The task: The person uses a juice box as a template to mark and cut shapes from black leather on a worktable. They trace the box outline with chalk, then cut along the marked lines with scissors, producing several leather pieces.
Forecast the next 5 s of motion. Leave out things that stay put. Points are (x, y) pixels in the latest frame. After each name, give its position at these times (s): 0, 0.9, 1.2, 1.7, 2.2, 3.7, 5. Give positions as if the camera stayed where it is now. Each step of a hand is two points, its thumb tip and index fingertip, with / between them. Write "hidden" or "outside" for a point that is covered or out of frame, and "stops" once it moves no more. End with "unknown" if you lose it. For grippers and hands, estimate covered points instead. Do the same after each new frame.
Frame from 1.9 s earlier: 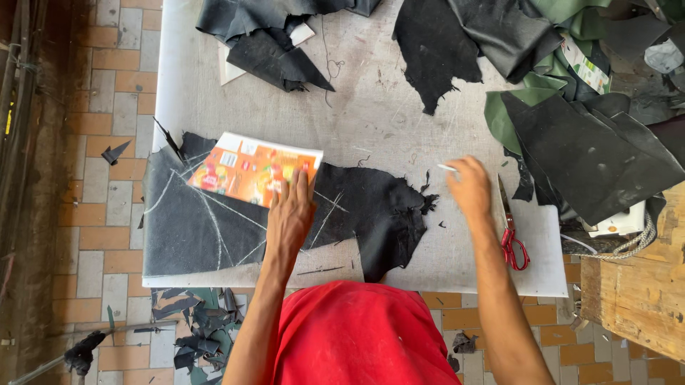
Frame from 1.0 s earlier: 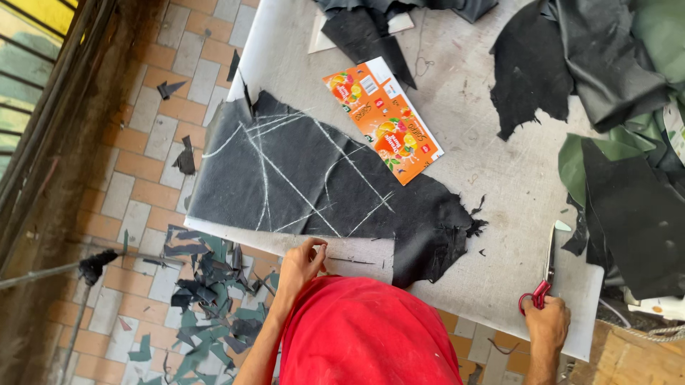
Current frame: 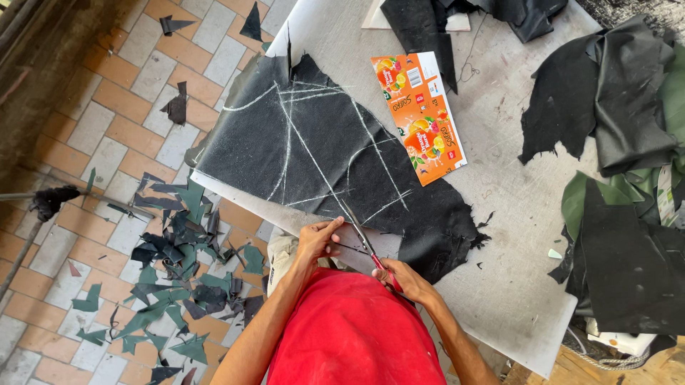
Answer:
red-handled scissors: (367, 246) (353, 221) (346, 213) (328, 181) (314, 160) (290, 135) (327, 185)
long ragged black leather piece: (337, 171) (329, 170) (326, 169) (328, 163) (332, 156) (380, 182) (380, 182)
wide black leather piece with curved chalk lines: hidden hidden hidden hidden hidden (226, 122) (250, 136)
left hand: (340, 219)/(340, 224) (343, 218)/(346, 225) (342, 219)/(346, 226) (344, 219)/(347, 225) (345, 219)/(347, 228) (208, 221)/(214, 227) (256, 236)/(249, 242)
right hand: (376, 265)/(383, 281) (364, 231)/(365, 246) (350, 227)/(361, 245) (335, 193)/(346, 211) (321, 171)/(337, 191) (294, 147)/(300, 174) (327, 206)/(344, 231)

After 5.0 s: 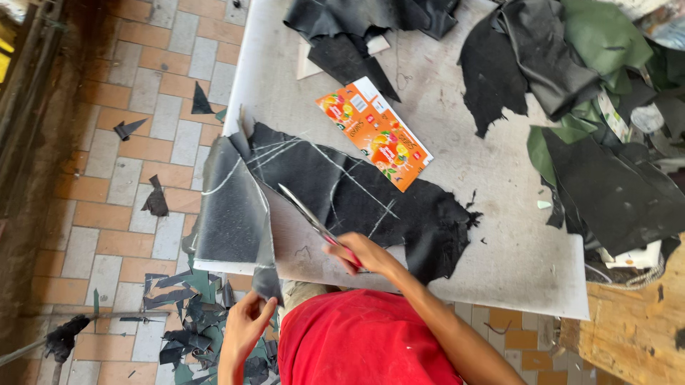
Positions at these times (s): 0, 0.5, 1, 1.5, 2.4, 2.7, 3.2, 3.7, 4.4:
red-handled scissors: (321, 230) (395, 313) (364, 286) (358, 277) (360, 278) (363, 275) (368, 265) (375, 256) (418, 230)
left hand: (274, 299)/(270, 307) (346, 259)/(352, 237) (342, 257)/(355, 253) (345, 261)/(360, 254) (348, 265)/(363, 261) (348, 264)/(364, 260) (348, 262)/(362, 255) (351, 259)/(361, 250) (359, 255)/(358, 243)
right hand: (328, 247)/(352, 262) (400, 327)/(406, 352) (357, 296)/(341, 312) (342, 282)/(333, 297) (348, 287)/(335, 306) (353, 285)/(338, 306) (361, 276)/(344, 297) (367, 266)/(356, 287) (424, 250)/(436, 254)

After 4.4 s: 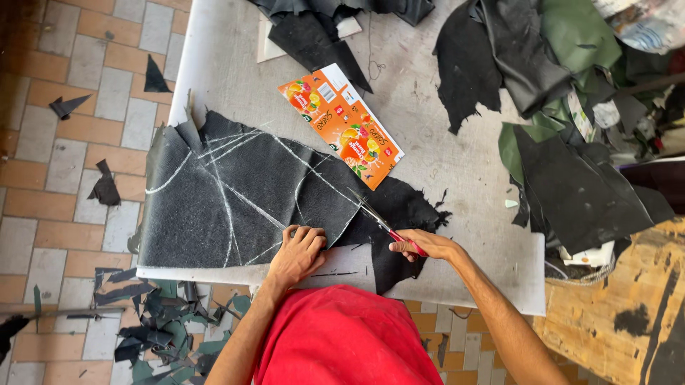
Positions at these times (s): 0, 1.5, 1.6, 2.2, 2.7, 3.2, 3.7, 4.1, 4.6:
red-handled scissors: (385, 227) (343, 185) (340, 184) (316, 162) (339, 174) (375, 248) (357, 246) (340, 236) (331, 229)
long ragged black leather piece: (326, 201) (326, 201) (326, 201) (326, 201) (366, 227) (376, 216) (383, 214) stops
four-sided black leather panel: hidden hidden hidden hidden hidden (281, 248) (278, 231) stops
left hand: (323, 254)/(322, 241) (331, 256)/(329, 243) (331, 255)/(328, 241) (334, 256)/(330, 242) (313, 249)/(309, 238) (255, 309)/(262, 298) (321, 253)/(304, 224) (307, 244)/(302, 236) (306, 246)/(302, 236)
right hand: (390, 248)/(402, 251) (346, 200)/(366, 210) (340, 200)/(363, 207) (318, 176)/(347, 186) (340, 185)/(357, 195) (385, 264)/(401, 267) (365, 265)/(381, 271) (343, 259)/(362, 261) (330, 250)/(354, 254)

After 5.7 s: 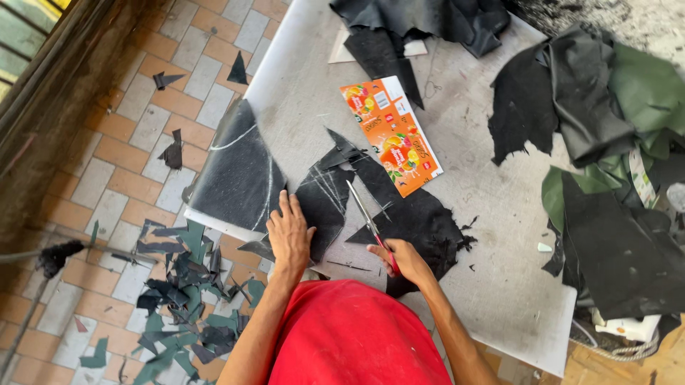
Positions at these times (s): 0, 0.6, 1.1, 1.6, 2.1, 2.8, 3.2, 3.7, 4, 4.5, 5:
orange juice box template: (392, 135) (392, 135) (392, 135) (392, 135) (392, 135) (392, 135) (392, 135) (392, 135) (424, 139) (419, 136) (419, 136)
red-handled scissors: (372, 228) (472, 265) (490, 246) (477, 237) (481, 230) (492, 232) (497, 234) (484, 235) (476, 241) (556, 244) (584, 261)
long ragged black leather piece: (412, 225) (412, 225) (412, 225) (412, 225) (412, 225) (412, 225) (412, 225) (412, 225) (412, 225) (406, 228) (397, 238)
four-sided black leather panel: (312, 214) (323, 189) (421, 97) (381, 142) (363, 128) (379, 135) (380, 138) (385, 141) (454, 127) stops
left hand: (311, 229)/(290, 194) (327, 190)/(314, 185) (410, 111)/(398, 99) (354, 115)/(333, 98) (404, 192)/(398, 147) (424, 186)/(420, 158) (428, 207)/(422, 157) (397, 165)/(366, 134) (436, 181)/(436, 138) (372, 193)/(372, 160) (336, 211)/(331, 175)
right hand: (369, 249)/(385, 260) (406, 280)/(409, 300) (433, 269)/(438, 290) (433, 269)/(439, 289) (434, 269)/(437, 288) (435, 265)/(438, 287) (436, 266)/(438, 286) (435, 265)/(437, 285) (436, 264)/(437, 284) (500, 261)/(513, 264) (430, 265)/(446, 258)

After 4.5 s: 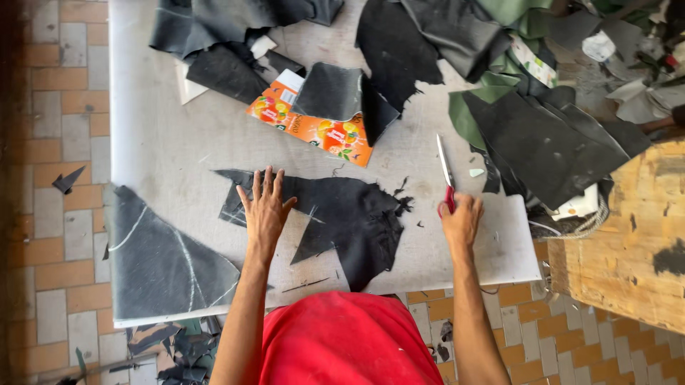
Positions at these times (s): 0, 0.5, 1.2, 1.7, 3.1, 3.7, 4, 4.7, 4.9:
red-handled scissors: (447, 182) (453, 201) (453, 201) (453, 201) (482, 204) (459, 199) (453, 229) (293, 296) (276, 273)
long ragged black leather piece: (342, 216) (345, 225) (472, 190) (466, 170) stops
wide black leather piece with curved chalk lines: (161, 267) (161, 267) (161, 267) (161, 267) (280, 194) (259, 200) stops
left hand: (296, 200)/(279, 170) (269, 235)/(244, 206) (297, 207)/(308, 200) (175, 262)/(170, 258) (246, 216)/(225, 217) (180, 269)/(163, 280) (180, 287)/(153, 295) (299, 247)/(298, 218) (306, 242)/(304, 214)
right hand: (442, 200)/(454, 196) (382, 236)/(396, 222) (522, 196)/(549, 185) (258, 278)/(265, 254) (455, 203)/(463, 190) (434, 202)/(450, 194) (443, 245)/(451, 250) (335, 310)/(332, 329) (326, 284)/(321, 301)

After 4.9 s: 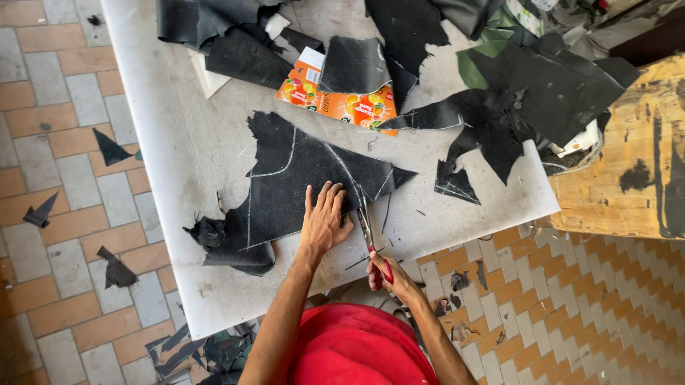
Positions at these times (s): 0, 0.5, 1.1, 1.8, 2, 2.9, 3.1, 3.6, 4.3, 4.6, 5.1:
red-handled scissors: (369, 242) (371, 230) (370, 233) (374, 211) (372, 197) (363, 175) (363, 168) (373, 178) (392, 208) (396, 203) (385, 198)
wide black leather piece with curved chalk lines: (296, 184) (299, 187) (299, 187) (294, 189) (293, 189) (292, 188) (292, 188) (288, 188) (305, 224) (311, 239) (304, 253)
left hand: (347, 218)/(341, 191) (351, 216)/(352, 201) (346, 215)/(351, 201) (346, 215)/(351, 200) (345, 216)/(353, 202) (348, 219)/(356, 206) (348, 217)/(356, 204) (343, 205)/(345, 193) (330, 280)/(331, 263) (320, 300)/(323, 283) (317, 317)/(311, 309)
right hand: (375, 253)/(370, 271) (376, 243)/(370, 263) (366, 248)/(374, 266) (375, 229)/(386, 244) (374, 217)/(390, 231) (365, 196)/(387, 203) (366, 189)/(389, 192) (382, 196)/(399, 205) (401, 224)/(415, 223) (417, 219)/(427, 201) (409, 208)/(412, 186)

